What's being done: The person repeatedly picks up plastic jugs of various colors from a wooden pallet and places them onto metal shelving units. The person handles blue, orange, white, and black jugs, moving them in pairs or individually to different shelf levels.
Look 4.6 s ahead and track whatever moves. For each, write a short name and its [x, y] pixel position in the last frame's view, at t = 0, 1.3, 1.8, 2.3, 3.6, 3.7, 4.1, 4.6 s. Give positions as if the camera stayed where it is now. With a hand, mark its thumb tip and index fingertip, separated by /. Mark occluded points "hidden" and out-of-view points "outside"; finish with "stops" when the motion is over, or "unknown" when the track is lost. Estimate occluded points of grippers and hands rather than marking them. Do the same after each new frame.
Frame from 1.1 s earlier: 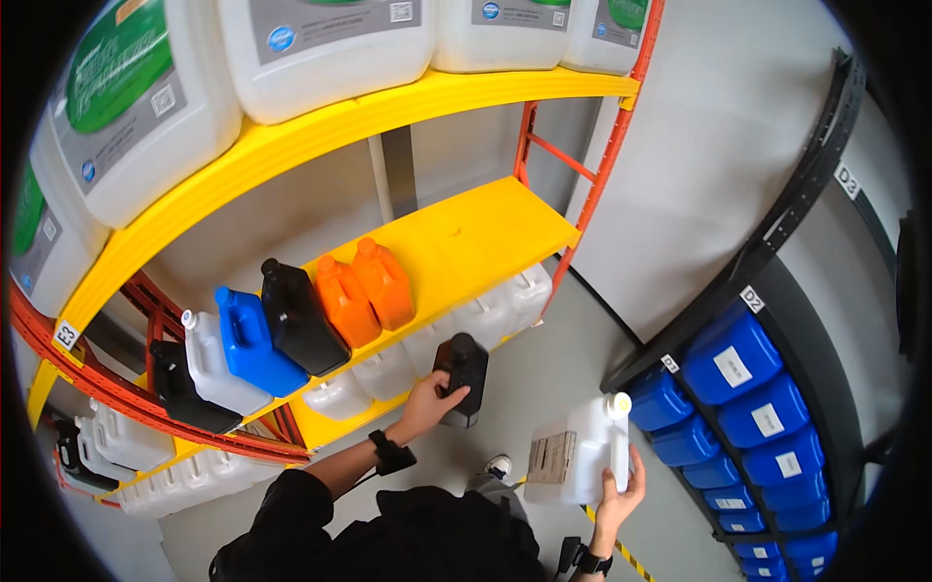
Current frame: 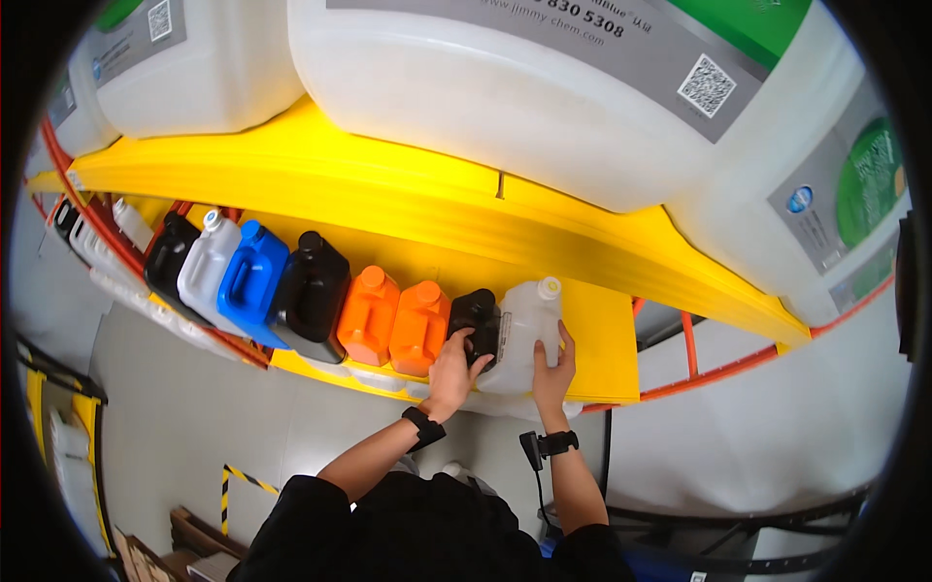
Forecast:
left hand: [489, 357]/[470, 329] outside outside outside unknown
right hand: [539, 344]/[562, 324] [398, 490]/[395, 484] [330, 521]/[331, 518] [289, 569]/[290, 567] outside outside outside outside

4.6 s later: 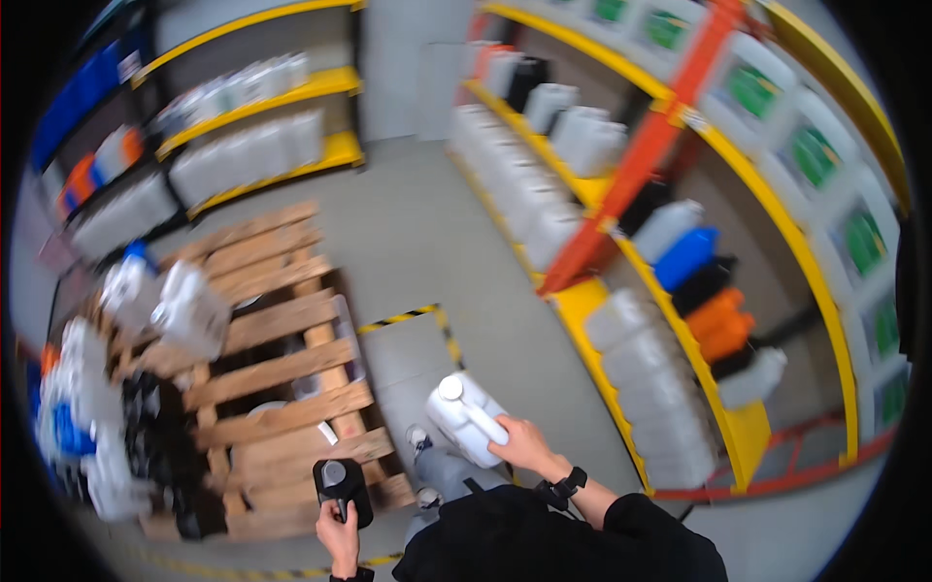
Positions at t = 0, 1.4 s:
small black jug: [344, 492] [748, 431]
large white jug with label: [469, 419] [753, 499]
left hand: [351, 505]/[342, 513] [753, 426]/[749, 416]
right hand: [490, 444]/[495, 428] [745, 510]/[743, 513]

